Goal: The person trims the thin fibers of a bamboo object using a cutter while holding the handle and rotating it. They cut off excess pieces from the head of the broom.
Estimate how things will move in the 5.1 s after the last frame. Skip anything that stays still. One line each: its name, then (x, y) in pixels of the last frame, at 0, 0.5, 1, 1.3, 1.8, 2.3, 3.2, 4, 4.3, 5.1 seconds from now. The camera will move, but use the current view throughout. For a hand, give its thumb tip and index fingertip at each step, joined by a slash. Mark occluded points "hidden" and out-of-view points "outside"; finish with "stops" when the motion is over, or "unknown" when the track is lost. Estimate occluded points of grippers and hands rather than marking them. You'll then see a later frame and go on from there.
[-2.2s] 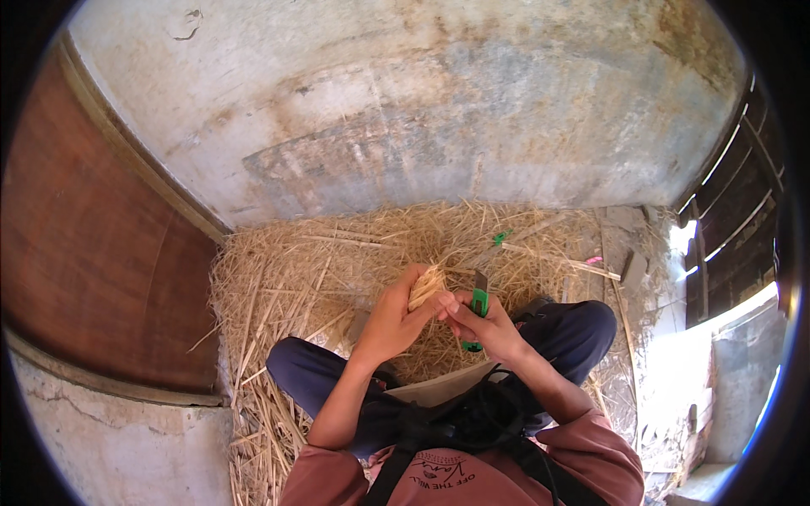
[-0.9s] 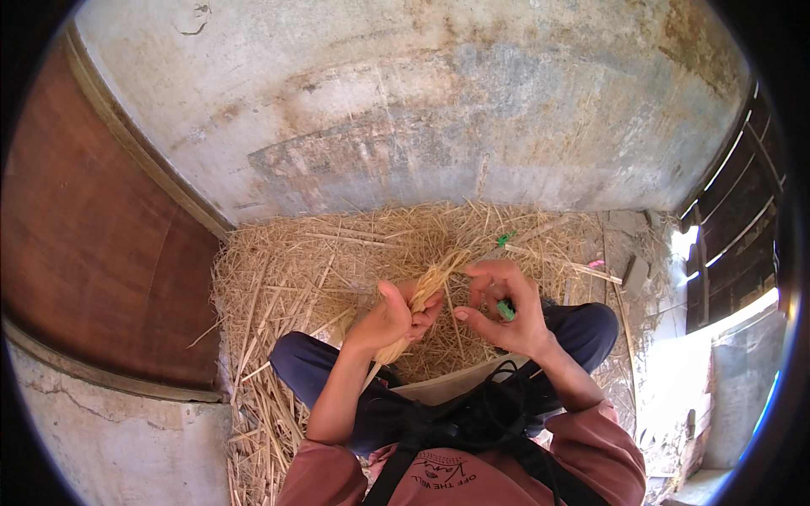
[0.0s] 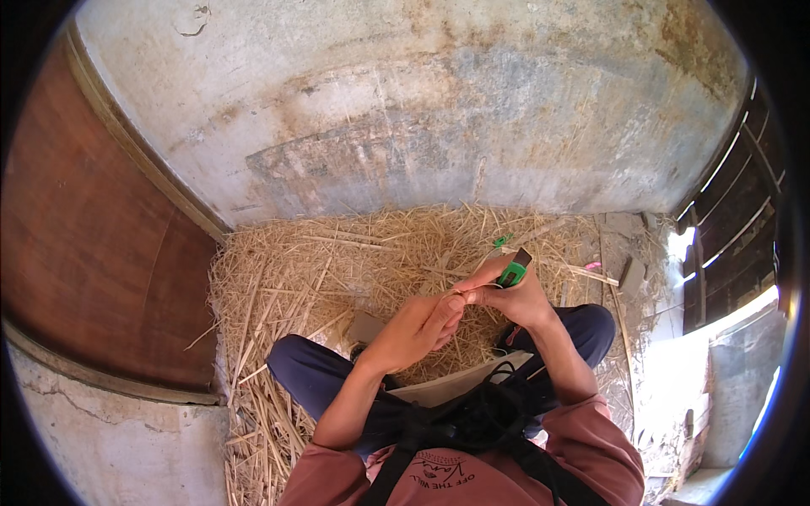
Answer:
bamboo broom with frayed head: (445, 304) (402, 359) (448, 309) (450, 308) (452, 301) (443, 303) (429, 293) (432, 297) (433, 296) (419, 316)
green utility cutter: (513, 272) (504, 284) (514, 283) (523, 291) (534, 279) (520, 281) (508, 297) (510, 295) (510, 294) (596, 208)
left hand: (458, 298)/(460, 321) (450, 296)/(441, 327) (467, 310)/(470, 301) (471, 306)/(472, 313) (466, 298)/(465, 323) (474, 305)/(474, 285) (459, 299)/(432, 241) (445, 306)/(428, 243) (446, 306)/(429, 243) (446, 333)/(431, 269)
right hand: (461, 298)/(457, 285) (455, 303)/(447, 280) (466, 301)/(460, 293) (470, 304)/(468, 293) (479, 289)/(481, 282) (478, 292)/(479, 283) (483, 303)/(483, 282) (482, 315)/(494, 294) (479, 313)/(492, 290) (572, 206)/(580, 196)

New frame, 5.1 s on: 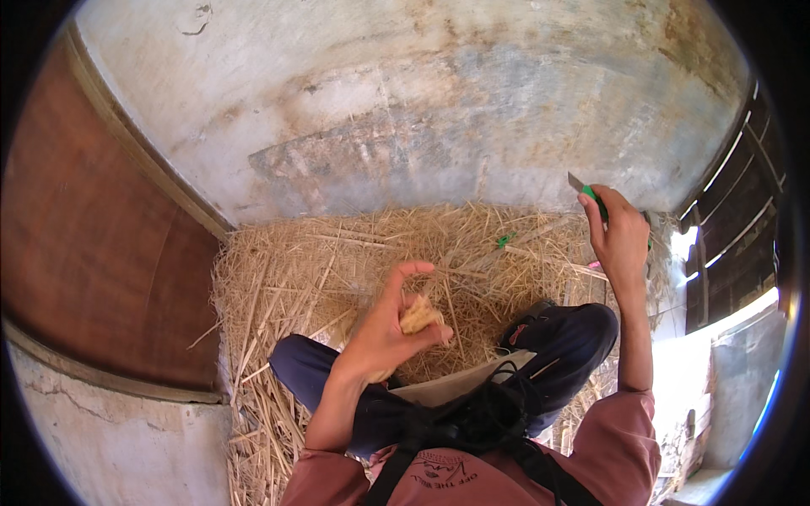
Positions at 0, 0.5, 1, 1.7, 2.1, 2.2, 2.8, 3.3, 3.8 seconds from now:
bamboo broom with frayed head: (419, 316) (424, 304) (425, 301) (430, 298) (368, 301) (366, 298) (389, 300) (400, 304) (419, 308)
green utility cutter: (597, 206) (502, 307) (496, 300) (500, 299) (575, 222) (534, 248) (473, 292) (521, 241) (482, 277)
left hand: (446, 333)/(430, 269) (447, 318)/(427, 256) (450, 319)/(430, 259) (450, 320)/(444, 268) (402, 319)/(389, 272) (406, 315)/(393, 275) (428, 314)/(419, 281) (424, 303)/(421, 290) (447, 319)/(438, 265)
right hand: (573, 204)/(581, 194) (475, 324)/(484, 304) (467, 316)/(479, 300) (472, 315)/(484, 300) (554, 217)/(563, 219) (515, 249)/(523, 244) (439, 309)/(433, 300) (489, 248)/(484, 241) (448, 284)/(439, 275)

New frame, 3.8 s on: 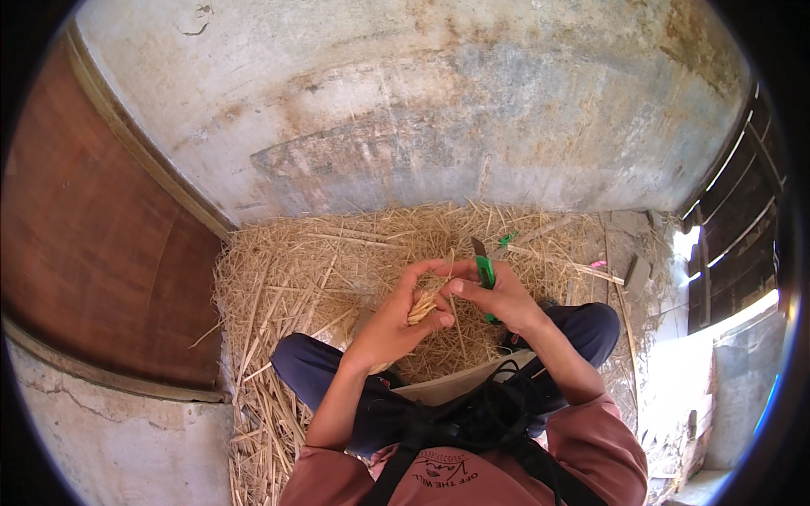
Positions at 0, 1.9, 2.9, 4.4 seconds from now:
bamboo broom with frayed head: (423, 306) (408, 297) (423, 292) (160, 225)
green utility cutter: (486, 276) (490, 302) (487, 296) (525, 262)
left hand: (451, 318)/(443, 264) (434, 310)/(418, 252) (437, 300)/(418, 254) (16, 299)/(28, 271)
right hand: (452, 283)/(443, 274) (469, 317)/(473, 295) (462, 310)/(466, 287) (505, 265)/(507, 236)

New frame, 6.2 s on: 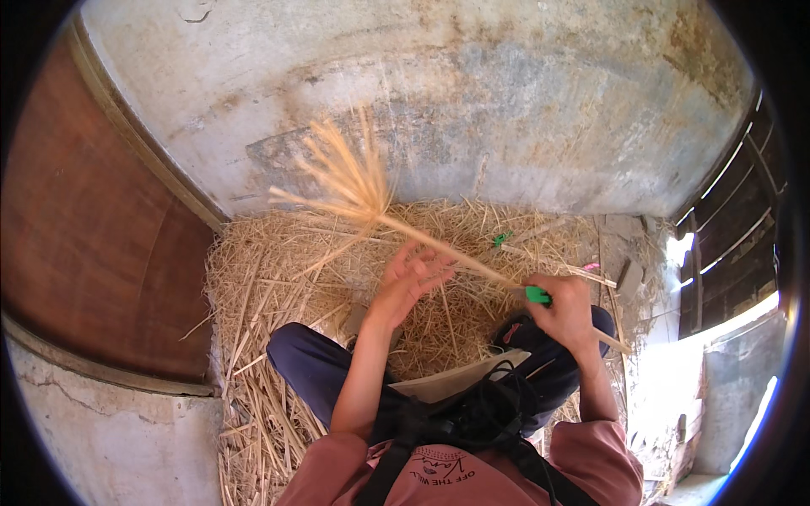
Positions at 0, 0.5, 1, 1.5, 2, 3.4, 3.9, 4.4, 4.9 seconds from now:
bamboo broom with frayed head: (418, 235) (505, 216) (418, 334) (430, 306) (488, 239) (504, 233) (476, 269) (475, 275) (496, 248)
green utility cutter: (538, 295) (604, 293) (549, 327) (556, 317) (584, 274) (611, 251) (575, 257) (598, 242) (615, 264)
left hand: (421, 261)/(431, 239) (257, 256)/(258, 250) (349, 237)/(378, 233) (342, 238)/(371, 230) (425, 258)/(412, 224) (398, 268)/(389, 234) (550, 392)/(555, 385) (464, 287)/(449, 276) (458, 290)/(448, 288)
right hand: (532, 296)/(531, 288) (586, 289)/(584, 293) (533, 323)/(531, 318) (544, 304)/(541, 300) (570, 275)/(569, 266) (590, 259)/(599, 253) (557, 274)/(572, 262) (575, 257)/(580, 240) (583, 244)/(586, 227)

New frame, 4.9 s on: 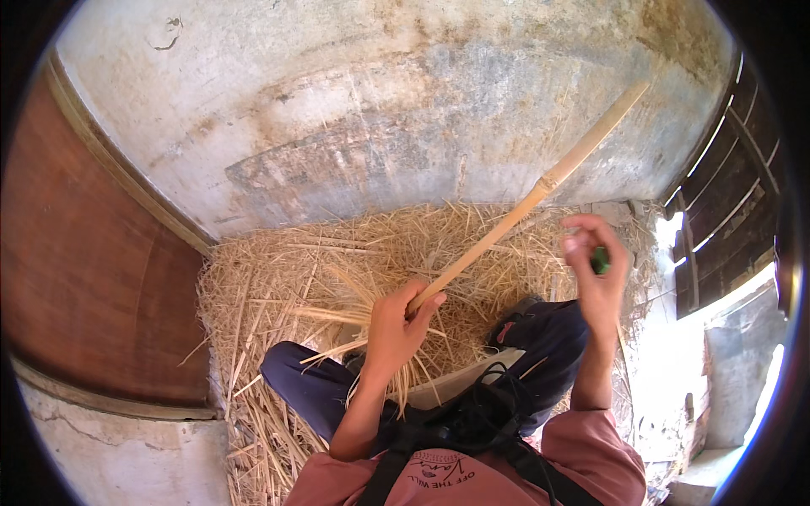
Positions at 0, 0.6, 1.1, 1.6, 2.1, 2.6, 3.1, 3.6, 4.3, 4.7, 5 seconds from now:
bamboo broom with frayed head: (475, 253) (462, 259) (467, 256) (449, 209) (360, 225) (272, 161) (478, 161) (512, 209) (481, 215) (482, 220) (482, 222)
green utility cutter: (599, 259) (565, 227) (573, 216) (581, 215) (471, 277) (512, 261) (522, 232) (540, 239) (479, 292) (474, 293) (490, 279)
left hand: (439, 299)/(429, 298) (391, 335)/(380, 316) (392, 343)/(372, 316) (325, 337)/(316, 323) (380, 235)/(382, 213) (318, 204)/(319, 190) (438, 241)/(429, 220) (441, 315)/(433, 296) (430, 328)/(428, 315) (430, 332)/(425, 320) (432, 336)/(427, 325)
right hand: (563, 243)/(565, 224) (508, 215)/(500, 200) (535, 193)/(526, 183) (562, 179)/(555, 170) (458, 244)/(445, 233) (469, 259)/(460, 243) (468, 221)/(462, 190) (492, 239)/(492, 223) (467, 305)/(469, 273) (467, 307)/(468, 276) (475, 295)/(479, 266)

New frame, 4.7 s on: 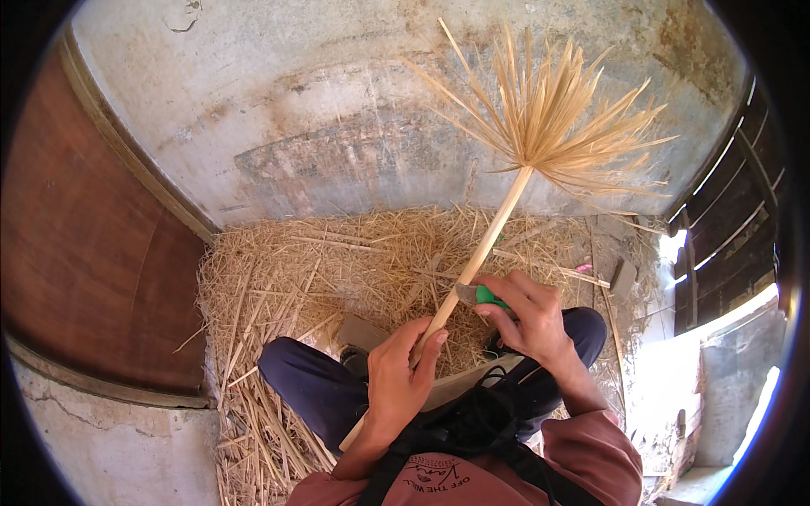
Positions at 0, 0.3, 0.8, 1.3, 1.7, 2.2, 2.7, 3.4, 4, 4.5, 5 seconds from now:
bamboo broom with frayed head: (497, 224) (497, 227) (492, 225) (481, 240) (473, 250) (474, 265) (453, 256) (461, 266) (446, 252) (473, 244) (471, 244)
green utility cutter: (486, 296) (502, 284) (490, 291) (504, 259) (503, 255) (516, 236) (546, 275) (588, 258) (515, 298) (467, 310) (469, 304)
left hand: (440, 333)/(435, 320) (442, 336)/(436, 326) (438, 335)/(433, 325) (431, 343)/(425, 334) (427, 348)/(421, 340) (426, 356)/(422, 350) (416, 344)/(408, 337) (414, 343)/(408, 337) (412, 335)/(413, 332) (430, 339)/(432, 333) (430, 338)/(426, 332)
right hand: (477, 309)/(481, 279) (486, 298)/(492, 270) (480, 305)/(484, 278) (495, 268)/(499, 247) (494, 263)/(498, 243) (508, 241)/(512, 222) (506, 269)/(515, 258) (568, 232)/(566, 231) (498, 304)/(507, 284) (460, 321)/(467, 300) (462, 316)/(467, 294)

